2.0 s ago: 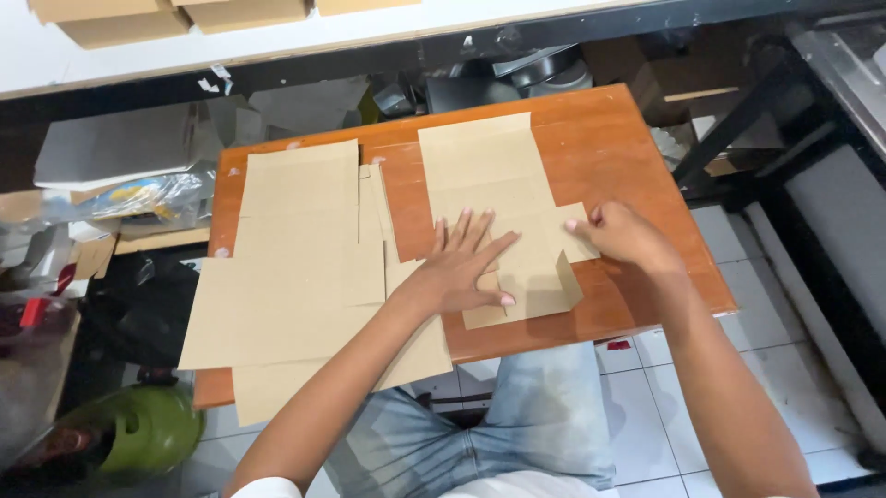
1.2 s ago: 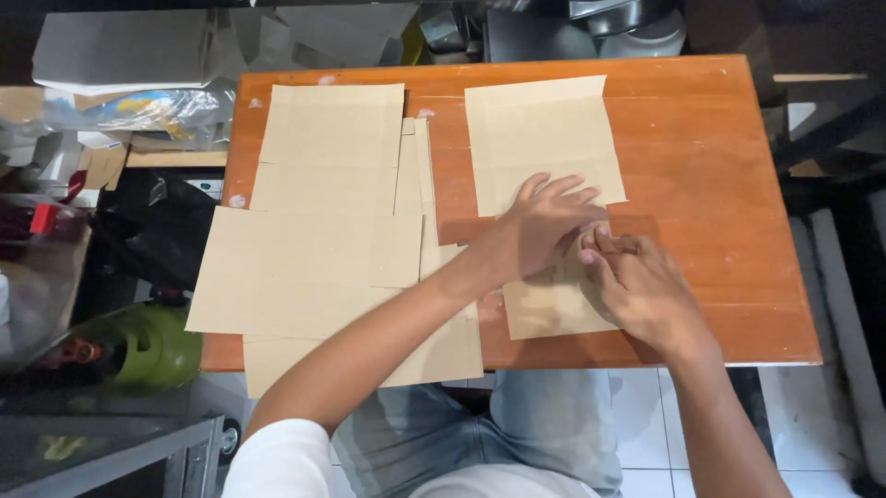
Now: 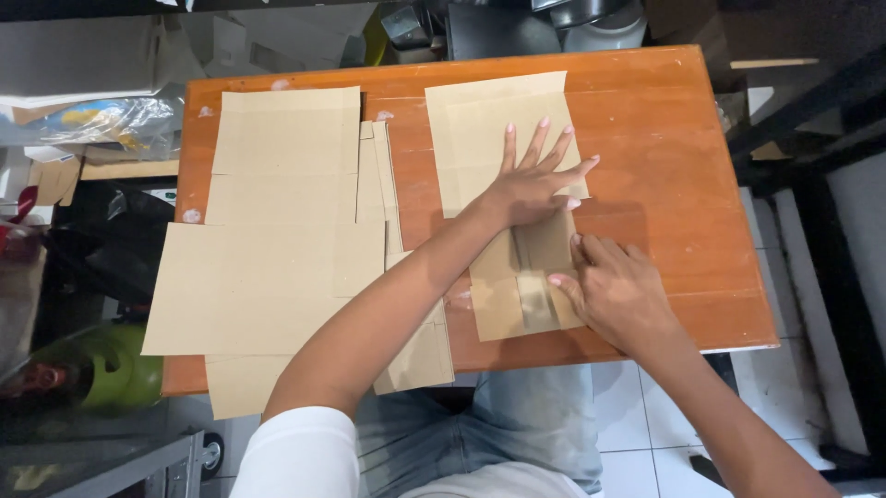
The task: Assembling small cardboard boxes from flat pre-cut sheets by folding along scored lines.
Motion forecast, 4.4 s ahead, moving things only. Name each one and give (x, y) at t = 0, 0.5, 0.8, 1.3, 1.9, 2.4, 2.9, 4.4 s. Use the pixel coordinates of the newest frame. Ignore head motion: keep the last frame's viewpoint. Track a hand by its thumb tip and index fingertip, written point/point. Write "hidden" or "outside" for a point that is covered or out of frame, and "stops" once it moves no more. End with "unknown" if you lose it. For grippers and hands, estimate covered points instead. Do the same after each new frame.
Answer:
left hand: (587, 202)/(595, 163) (579, 203)/(595, 162) (579, 202)/(598, 158) (462, 148)/(464, 129) (462, 203)/(455, 170) (462, 199)/(469, 188) (541, 159)/(547, 144) (567, 159)/(571, 106)
right hand: (556, 282)/(577, 248) (558, 273)/(573, 263) (543, 283)/(566, 267) (564, 181)/(589, 175) (550, 184)/(561, 163) (529, 211)/(538, 186) (529, 215)/(539, 180) (555, 185)/(588, 192)

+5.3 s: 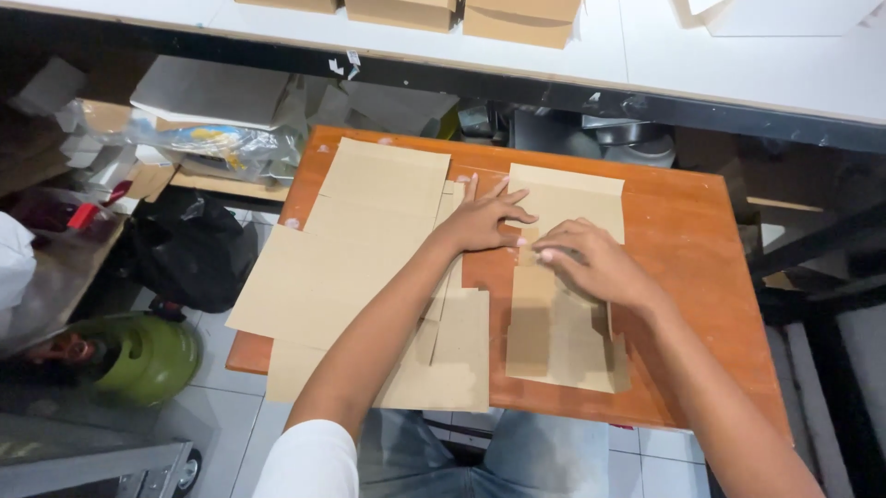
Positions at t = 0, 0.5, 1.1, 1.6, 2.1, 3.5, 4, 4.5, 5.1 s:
brown cardboard box blank: (565, 274) (561, 270) (563, 271) (559, 282) (554, 284) (553, 290) (553, 290) (559, 286) (560, 287)
left hand: (526, 247)/(536, 223) (535, 238)/(531, 211) (510, 215)/(517, 192) (528, 225)/(516, 183) (535, 243)/(535, 221) (530, 273)/(526, 238) (531, 274)/(524, 243) (533, 206)/(534, 166) (526, 213)/(533, 193)
right hand: (540, 253)/(530, 250) (519, 287)/(530, 280) (509, 293)/(511, 269) (514, 292)/(515, 269) (552, 214)/(538, 207) (522, 203)/(540, 200) (513, 232)/(540, 211) (545, 207)/(558, 197) (599, 231)/(600, 209)

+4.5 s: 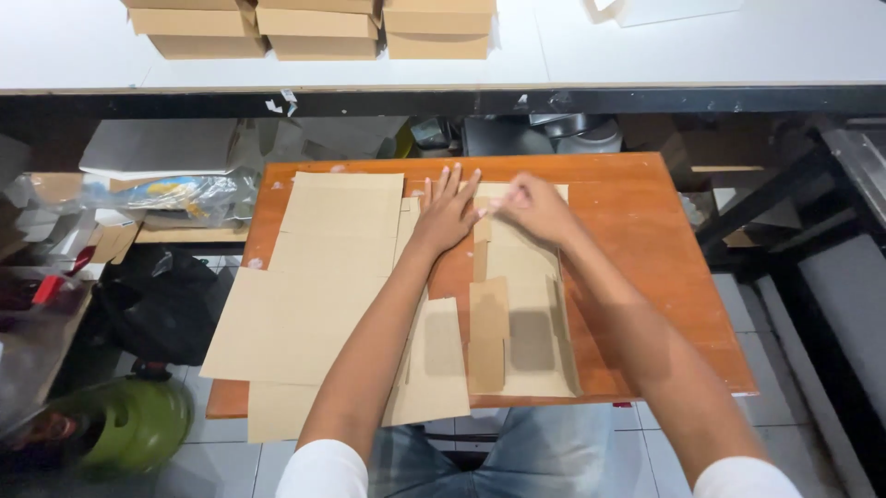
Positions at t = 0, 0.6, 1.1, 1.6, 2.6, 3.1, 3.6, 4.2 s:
left hand: (485, 209)/(480, 172) (480, 216)/(484, 197) (553, 197)/(550, 161) (549, 201)/(546, 166) (547, 198)/(548, 169) (466, 197)/(444, 192) (483, 200)/(488, 190) (485, 213)/(483, 192)
right hand: (495, 209)/(507, 197) (552, 223)/(550, 202) (521, 241)/(530, 217) (543, 234)/(546, 224) (547, 228)/(551, 230) (546, 203)/(565, 192) (532, 201)/(534, 189) (544, 203)/(531, 201)

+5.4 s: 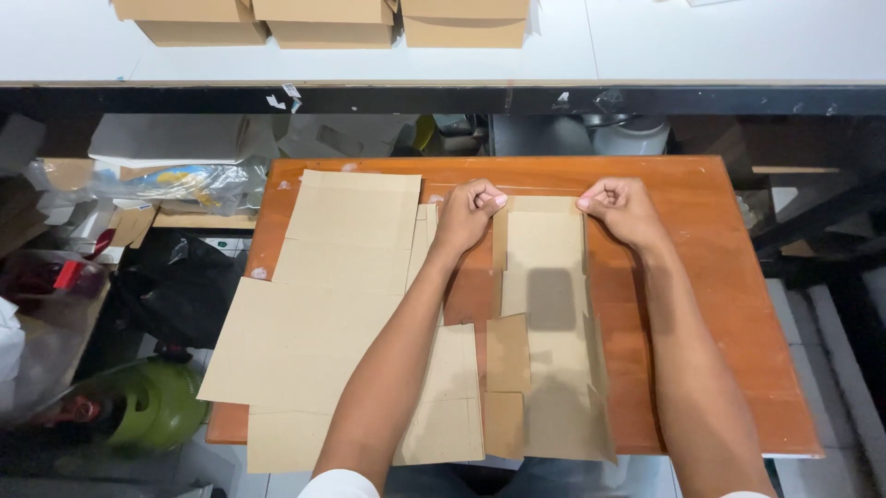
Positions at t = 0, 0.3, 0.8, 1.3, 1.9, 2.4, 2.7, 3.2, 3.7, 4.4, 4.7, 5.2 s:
brown cardboard box blank: (545, 315) (541, 310) (554, 305) (559, 336) (539, 332) (543, 333) (547, 325) (541, 306) (539, 295) (536, 286) stops
left hand: (503, 201)/(507, 196) (503, 198)/(507, 189) (509, 187)/(503, 173) outside/(556, 408) (496, 418)/(471, 370) (502, 471)/(518, 355) (514, 472)/(519, 354) (527, 403)/(512, 305) (506, 391)/(515, 319) (516, 388)/(485, 324) (512, 385)/(484, 321) (505, 387)/(487, 286)
right hand: (578, 207)/(580, 199) (575, 206)/(575, 192) (580, 188)/(581, 165) (626, 475)/(622, 368) (615, 439)/(590, 360) (638, 406)/(630, 382) (635, 351)/(639, 367) (615, 304)/(592, 286) (609, 306)/(573, 280) (577, 295)/(598, 298) (592, 303)/(600, 270) (594, 300)/(575, 260)

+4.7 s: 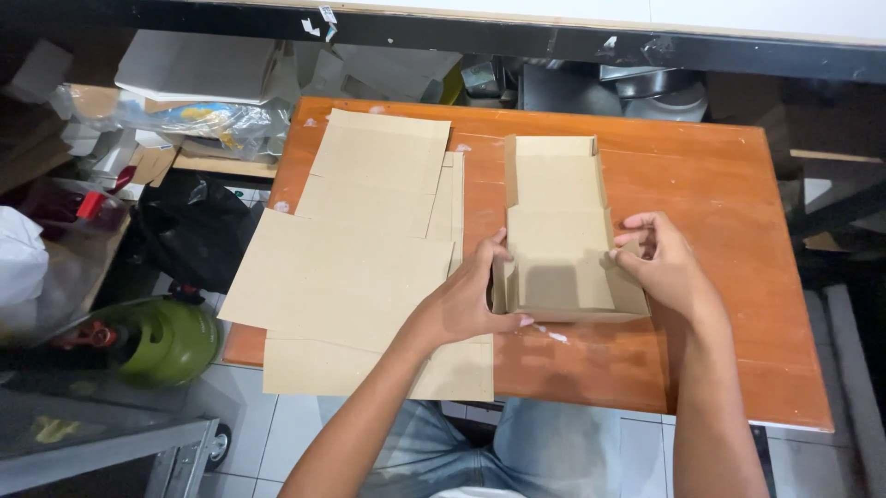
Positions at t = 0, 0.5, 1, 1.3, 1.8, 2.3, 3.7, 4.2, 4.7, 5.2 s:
brown cardboard box blank: (563, 238) (560, 236) (549, 236) (552, 228) (555, 233) (572, 245) (582, 265) (580, 257) (574, 255) (569, 276)
left hand: (531, 327)/(507, 264) (524, 328)/(513, 230) (532, 330)/(524, 228) (536, 332)/(520, 222) (529, 328)/(515, 223) (529, 321)/(503, 229) (513, 243)/(535, 198) (517, 223)/(532, 193) (509, 213)/(526, 195) (505, 215)/(526, 196)
right hand: (614, 263)/(626, 230) (616, 261)/(600, 221) (586, 224)/(590, 242) (601, 240)/(593, 226) (618, 262)/(615, 208) (608, 253)/(603, 220) (639, 247)/(634, 218) (639, 251)/(624, 265) (636, 246)/(625, 277) (634, 254)/(624, 242)

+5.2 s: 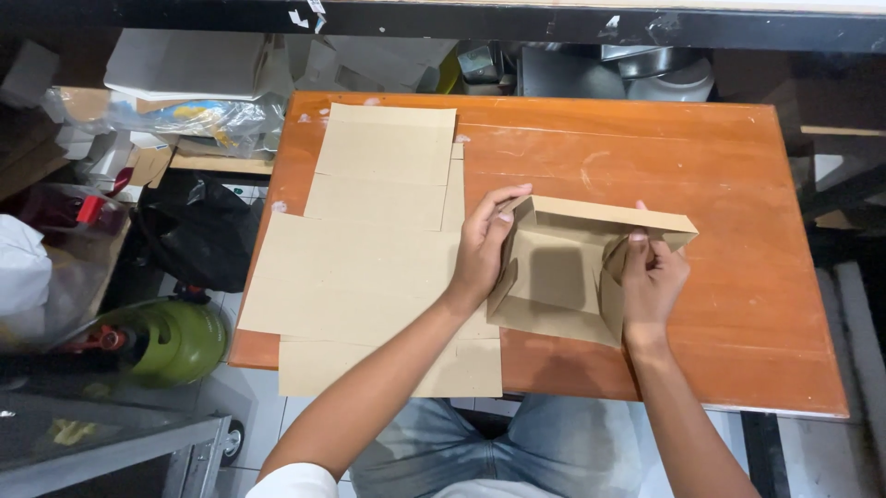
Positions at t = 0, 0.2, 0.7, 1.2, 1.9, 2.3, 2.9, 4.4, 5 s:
brown cardboard box blank: (572, 267) (570, 267) (580, 256) (598, 256) (601, 282) (605, 283) (601, 264) (601, 267) (587, 254)
left hand: (504, 208)/(525, 187) (486, 259)/(529, 176) (513, 331)/(512, 176) (543, 280)/(540, 187) (530, 366)/(554, 229) (545, 368)/(558, 224) (537, 255)/(532, 188) (535, 345)/(554, 239) (539, 279)/(539, 228)
right hand: (638, 241)/(627, 229) (637, 242)/(631, 223) (642, 238)/(629, 251) (654, 227)/(647, 211) (663, 220)/(657, 204) (664, 222)/(661, 202) (653, 229)/(656, 205) (682, 282)/(676, 253) (646, 316)/(656, 258)

